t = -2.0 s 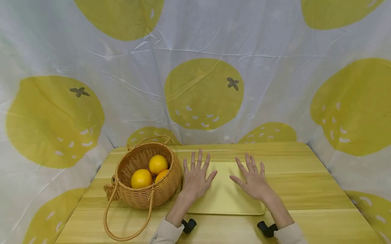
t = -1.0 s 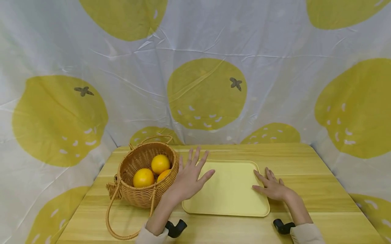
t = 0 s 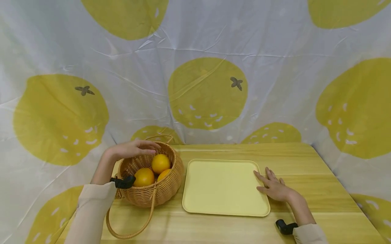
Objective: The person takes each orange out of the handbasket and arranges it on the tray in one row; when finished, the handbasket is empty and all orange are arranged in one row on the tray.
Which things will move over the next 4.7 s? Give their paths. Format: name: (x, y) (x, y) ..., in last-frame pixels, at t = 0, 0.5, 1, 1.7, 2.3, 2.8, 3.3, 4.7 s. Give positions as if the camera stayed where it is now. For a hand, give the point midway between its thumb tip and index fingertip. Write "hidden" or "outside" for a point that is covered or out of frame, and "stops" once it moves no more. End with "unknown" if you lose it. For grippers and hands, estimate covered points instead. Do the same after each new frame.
orange: (161, 163) (161, 163) (161, 164) (159, 165) (160, 165) (160, 166) (160, 166) (154, 152)
left hand: (154, 150) (158, 154) (158, 159) (157, 162) (158, 162) (157, 162) (159, 162) (152, 146)

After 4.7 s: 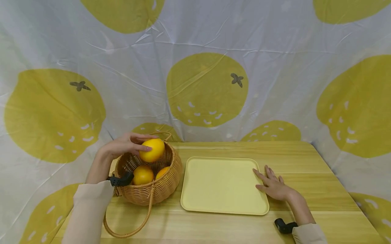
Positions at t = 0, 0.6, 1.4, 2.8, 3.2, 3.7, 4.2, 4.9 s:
orange: (152, 150) (167, 146) (199, 153) (197, 160) stops
left hand: (150, 144) (163, 140) (200, 149) (192, 156) stops

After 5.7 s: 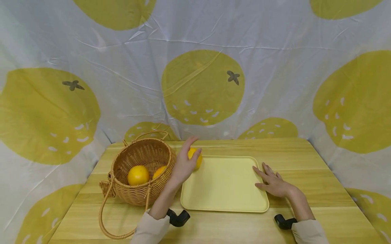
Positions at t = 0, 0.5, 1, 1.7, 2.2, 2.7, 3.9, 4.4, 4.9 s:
left hand: (197, 144) (169, 129) (151, 130) (153, 150) (152, 160) (154, 161) (156, 167) stops

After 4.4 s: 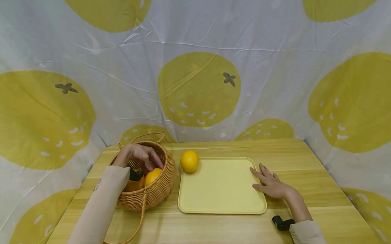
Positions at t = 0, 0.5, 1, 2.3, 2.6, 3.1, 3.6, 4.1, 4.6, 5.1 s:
orange: (154, 178) (154, 178) (153, 179) (153, 169) (153, 169) (152, 166) (153, 166) (153, 167) (151, 161) (148, 151)
left hand: (154, 171) (154, 172) (154, 174) (150, 162) (151, 163) (150, 163) (151, 162) (152, 162) (149, 156) (145, 145)

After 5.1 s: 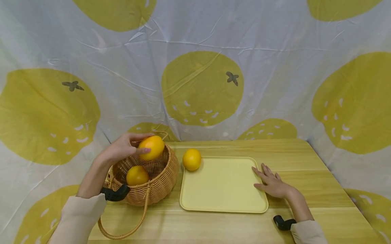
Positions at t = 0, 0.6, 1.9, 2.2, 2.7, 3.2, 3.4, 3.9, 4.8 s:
orange: (151, 148) (189, 143) (215, 159) stops
left hand: (149, 142) (184, 140) (213, 157) (213, 158) (210, 157) (209, 156) stops

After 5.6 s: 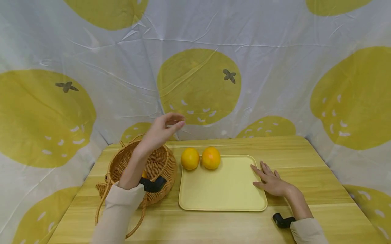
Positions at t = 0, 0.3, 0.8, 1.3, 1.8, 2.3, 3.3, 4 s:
left hand: (180, 121) (164, 117) (147, 136) (144, 151) (138, 167) (136, 172) (140, 173) (147, 162)

